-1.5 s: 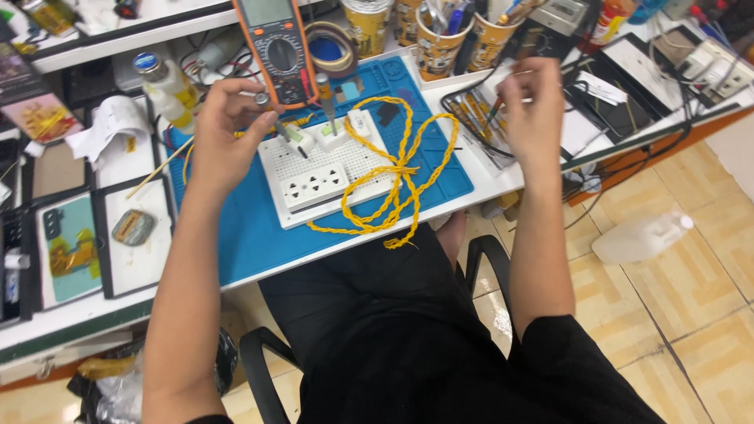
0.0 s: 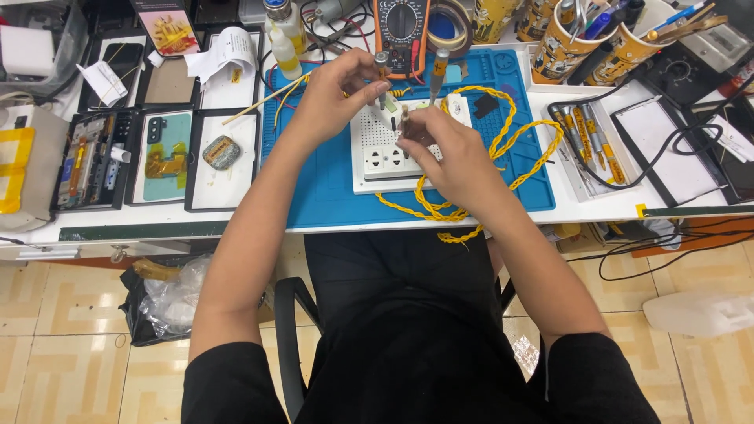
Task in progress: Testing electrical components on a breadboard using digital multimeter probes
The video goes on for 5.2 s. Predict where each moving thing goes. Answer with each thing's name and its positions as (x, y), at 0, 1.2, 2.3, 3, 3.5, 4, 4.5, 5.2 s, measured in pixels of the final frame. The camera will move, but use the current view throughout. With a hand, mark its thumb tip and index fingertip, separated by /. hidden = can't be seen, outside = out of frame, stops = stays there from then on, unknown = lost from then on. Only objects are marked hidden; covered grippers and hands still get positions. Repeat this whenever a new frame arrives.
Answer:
dark red-brown precision screwdriver: (405, 132) (412, 138) (411, 138) (410, 135) (395, 152) (403, 141) (410, 146) (418, 126)
right hand: (401, 147)/(404, 123) (411, 91)/(411, 145) (421, 96)/(399, 120) (407, 145)/(426, 84) (393, 157)/(391, 152) (399, 152)/(403, 146) (403, 154)/(405, 154) (402, 147)/(406, 132)

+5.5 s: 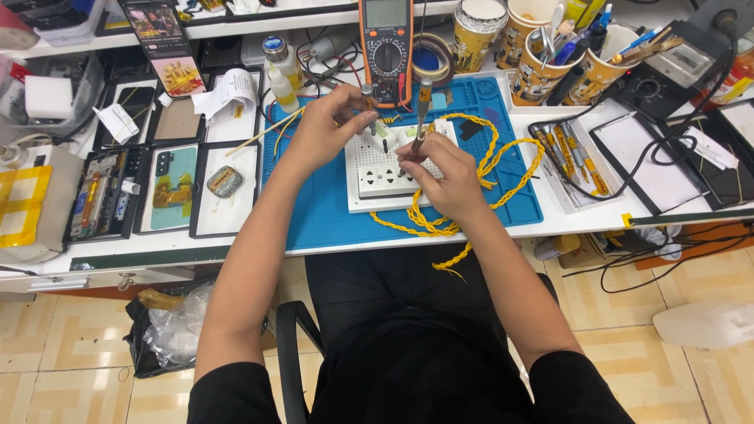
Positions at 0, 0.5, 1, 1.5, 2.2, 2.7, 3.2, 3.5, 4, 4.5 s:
dark red-brown precision screwdriver: (416, 146) (459, 115) (444, 124) (446, 124) (436, 136) (447, 133) (443, 138) (429, 144) (394, 162) (405, 147)
right hand: (401, 160)/(400, 157) (450, 123)/(453, 113) (435, 133)/(440, 126) (438, 131)/(439, 126) (418, 145)/(438, 143) (425, 139)/(444, 140) (428, 144)/(427, 138) (418, 151)/(418, 145) (390, 173)/(388, 164) (399, 156)/(392, 151)

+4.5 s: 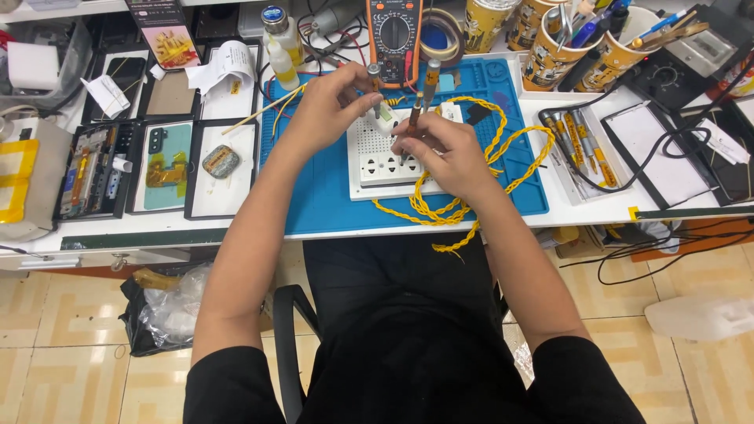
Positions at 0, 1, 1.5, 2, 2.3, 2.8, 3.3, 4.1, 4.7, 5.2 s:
dark red-brown precision screwdriver: (411, 131) (416, 125) (414, 130) (406, 137) (406, 133) (402, 134) (394, 134) (403, 127) (394, 146) (399, 131)
left hand: (379, 98)/(369, 88) (379, 97)/(374, 85) (379, 97)/(375, 85) (386, 108)/(380, 95) (384, 108)/(396, 85) (387, 111)/(388, 77) (383, 110)/(384, 82) (368, 100)/(361, 82) (394, 110)/(401, 65) (385, 90)/(387, 61)
right hand: (405, 141)/(397, 135) (408, 141)/(446, 78) (406, 143)/(425, 88) (399, 150)/(412, 102) (402, 154)/(410, 96) (396, 153)/(406, 94) (391, 154)/(387, 135) (397, 148)/(405, 147) (391, 159)/(398, 152) (397, 145)/(401, 146)

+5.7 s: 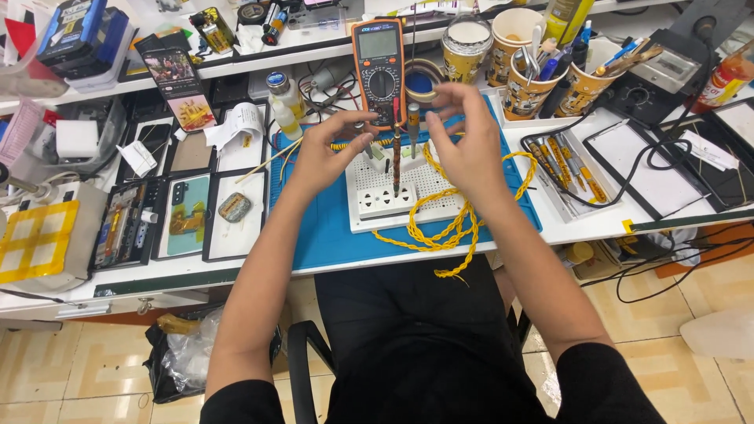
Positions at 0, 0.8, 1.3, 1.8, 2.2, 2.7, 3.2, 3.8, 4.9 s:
left hand: (374, 134)/(377, 113) (367, 135)/(377, 108) (364, 129)/(336, 128) (367, 131)/(364, 100) (365, 132)/(338, 130) (365, 130)/(346, 117) (371, 138)/(356, 110) (367, 133)/(355, 108) (369, 136)/(370, 115)
right hand: (431, 114)/(439, 90) (416, 119)/(405, 88) (418, 114)/(446, 103) (417, 115)/(438, 99) (417, 116)/(449, 105) (412, 122)/(423, 90) (412, 118)/(424, 74) (411, 121)/(419, 76) (413, 121)/(433, 96)

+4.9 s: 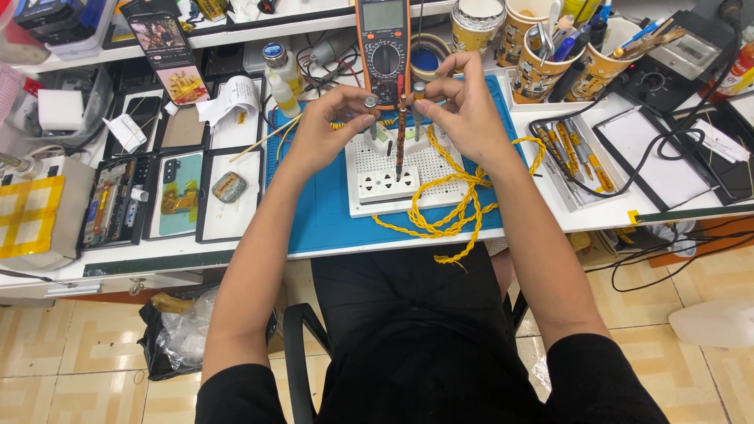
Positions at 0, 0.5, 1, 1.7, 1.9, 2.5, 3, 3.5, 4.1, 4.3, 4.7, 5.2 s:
left hand: (371, 116)/(373, 94) (371, 115)/(376, 92) (372, 114)/(377, 83) (373, 114)/(381, 84) (376, 120)/(387, 95) (375, 119)/(383, 90) (375, 118)/(382, 88) (376, 119)/(376, 78) (375, 118)/(369, 93) (375, 113)/(349, 104) (374, 112)/(364, 64) (378, 117)/(365, 70)
right hand: (418, 101)/(441, 75) (409, 105)/(440, 69) (411, 114)/(409, 69) (413, 115)/(413, 79) (412, 114)/(413, 83) (410, 120)/(414, 90) (407, 123)/(409, 92) (407, 115)/(413, 72) (409, 111)/(444, 96) (411, 110)/(444, 85) (412, 113)/(428, 52) (409, 110)/(430, 51)

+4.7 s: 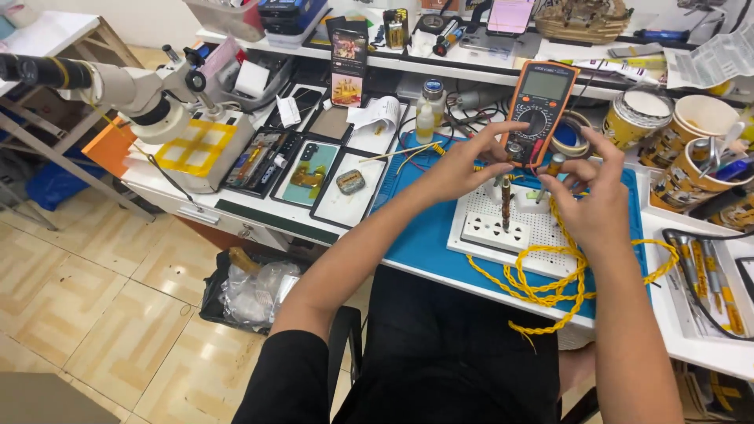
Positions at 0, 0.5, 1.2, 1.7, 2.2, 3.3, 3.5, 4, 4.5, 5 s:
left hand: (511, 166)/(524, 124) (512, 172)/(521, 129) (511, 171)/(527, 135) (513, 172)/(528, 134) (513, 171)/(527, 143) (508, 162)/(485, 150) (508, 160)/(485, 150) (507, 160)/(508, 132) (509, 167)/(501, 153) (510, 164)/(509, 109)
right hand: (546, 179)/(589, 133) (544, 176)/(590, 132) (547, 177)/(587, 136) (544, 179)/(582, 136) (550, 175)/(594, 133) (556, 168)/(596, 168) (556, 168)/(595, 167) (549, 170)/(595, 118) (551, 170)/(593, 162) (552, 170)/(595, 173)

